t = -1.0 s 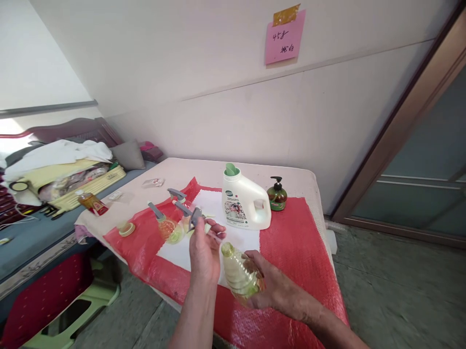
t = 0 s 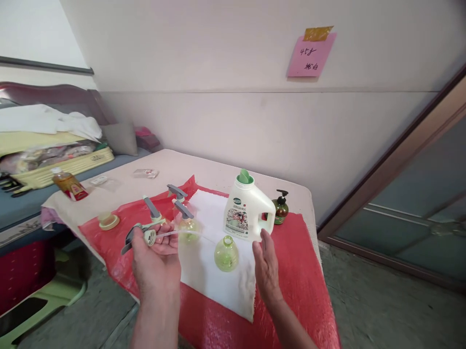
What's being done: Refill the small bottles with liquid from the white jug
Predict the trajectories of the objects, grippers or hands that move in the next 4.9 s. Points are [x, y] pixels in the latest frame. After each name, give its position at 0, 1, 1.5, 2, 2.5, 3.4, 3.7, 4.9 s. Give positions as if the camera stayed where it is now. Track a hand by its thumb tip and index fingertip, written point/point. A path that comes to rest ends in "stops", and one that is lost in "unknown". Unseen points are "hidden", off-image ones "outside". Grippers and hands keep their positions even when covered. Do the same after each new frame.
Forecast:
white jug with green spout: [248, 211] [323, 239] [326, 240] [325, 241] [322, 241] [317, 241] stops
grey spray head with pale green collar: [140, 236] [146, 234] [155, 233] [166, 232] [199, 260] [282, 285] stops
left hand: [138, 227]/[156, 228] [150, 224]/[163, 228] [164, 224]/[170, 232] [176, 225]/[181, 233] [210, 248]/[216, 249] [300, 307]/[293, 298] [303, 308]/[292, 299] [304, 309]/[292, 301]
right hand: [252, 241]/[260, 229] [280, 249]/[298, 209] [284, 248]/[288, 221] [286, 247]/[289, 220] [285, 248]/[286, 221] [280, 252]/[287, 216] [282, 249]/[287, 217] [290, 245]/[283, 222]

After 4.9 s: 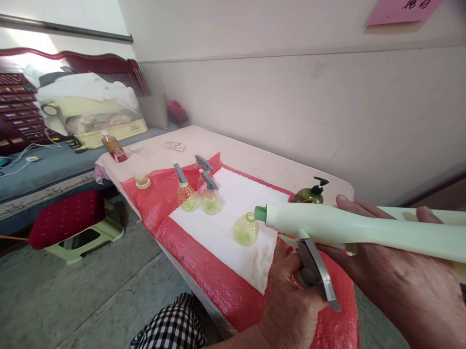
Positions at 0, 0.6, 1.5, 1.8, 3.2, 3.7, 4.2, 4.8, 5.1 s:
left hand: [339, 296]/[326, 284] [341, 297]/[329, 283] [339, 295]/[329, 281] [341, 297]/[332, 282] [338, 295]/[334, 276] [339, 294]/[337, 273] stops
right hand: [337, 228]/[332, 203] [341, 229]/[323, 211] [348, 229]/[325, 206] [351, 231]/[321, 209] [363, 236]/[326, 209] [368, 236]/[330, 207] [343, 230]/[328, 214] [354, 234]/[323, 214] [355, 234]/[326, 212]

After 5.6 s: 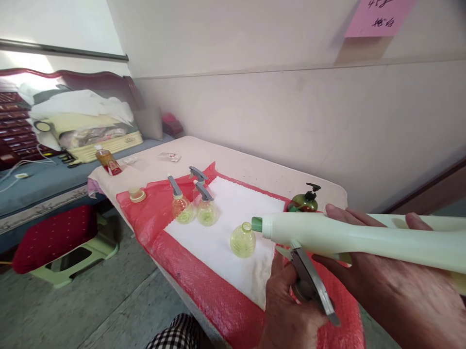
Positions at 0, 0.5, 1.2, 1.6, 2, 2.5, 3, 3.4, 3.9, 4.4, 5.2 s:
white jug with green spout: [371, 240] [372, 241] [275, 194] [264, 195] stops
ribbed translucent yellow bottle: [243, 239] [243, 239] [243, 239] [243, 239] [243, 241] [266, 259] [273, 262] [292, 266] [300, 277] [289, 268] [280, 261]
grey spray head with pale green collar: [311, 280] [309, 278] [221, 222] [175, 206] [178, 206] [200, 202] [222, 204] [232, 208] [233, 209] [217, 205] [209, 199]
left hand: [341, 310]/[335, 293] [338, 310]/[325, 292] [228, 215]/[231, 223] [180, 199]/[192, 199] [184, 198]/[197, 196] [215, 199]/[222, 200] [246, 208]/[250, 210] [263, 217]/[266, 219] [267, 218]/[268, 222] [252, 213]/[250, 217] [242, 209]/[245, 215]
right hand: [353, 244]/[319, 222] [336, 241]/[325, 216] [275, 190]/[279, 190] [272, 220]/[279, 210] [238, 253]/[249, 228] [266, 278]/[271, 242] [272, 284]/[278, 249] [276, 284]/[284, 249] [288, 286]/[288, 248] [308, 262]/[279, 249] [296, 285]/[282, 248]

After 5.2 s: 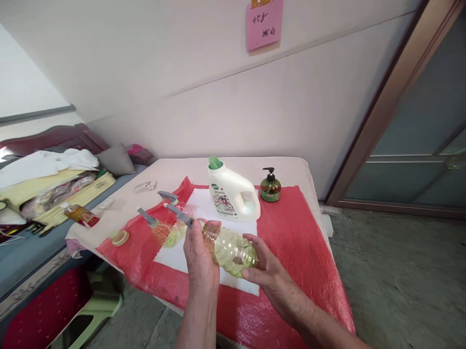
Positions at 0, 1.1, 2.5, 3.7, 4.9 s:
ribbed translucent yellow bottle: [234, 251] [232, 252] [252, 264] [291, 187] [291, 187]
grey spray head with pale green collar: [183, 217] [182, 223] [235, 226] [294, 164] [294, 164]
left hand: [195, 219]/[206, 222] [193, 224]/[202, 220] [251, 236]/[247, 226] [237, 228]/[238, 227] [210, 223]/[207, 218]

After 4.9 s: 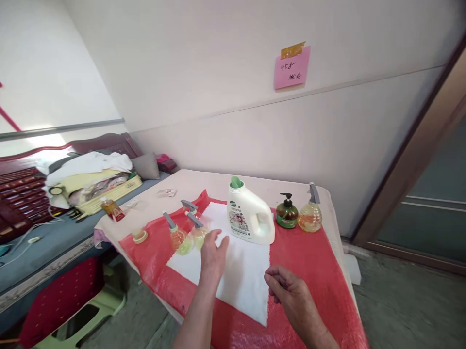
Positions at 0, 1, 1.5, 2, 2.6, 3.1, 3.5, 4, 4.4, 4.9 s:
white jug with green spout: [249, 214] [249, 214] [249, 214] [249, 214] [249, 214] [249, 214] [249, 214] [249, 214] [246, 212] [264, 218]
smooth translucent yellow bottle: [201, 238] [250, 275] [251, 280] [256, 283] [251, 272] [250, 286] [263, 272] [239, 269] [231, 268] [231, 268]
grey spray head with peach trigger: [195, 220] [230, 228] [223, 233] [224, 231] [217, 232] [216, 229] [151, 242] [158, 241] [157, 241] [161, 238]
left hand: [226, 237]/[224, 232] [229, 234]/[221, 222] [231, 232]/[238, 242] [230, 231]/[236, 244] [227, 229]/[231, 242] [223, 229]/[229, 240] [161, 232]/[169, 237] [164, 233]/[173, 238] [160, 231]/[168, 236] [162, 229]/[171, 233]
right hand: [265, 274]/[266, 282] [270, 268]/[256, 264] [265, 276]/[254, 270] [275, 268]/[253, 271] [262, 288]/[262, 260] [258, 318]/[252, 270] [269, 301]/[265, 263] [239, 286]/[246, 255] [250, 227]/[258, 218] [256, 216]/[263, 208]

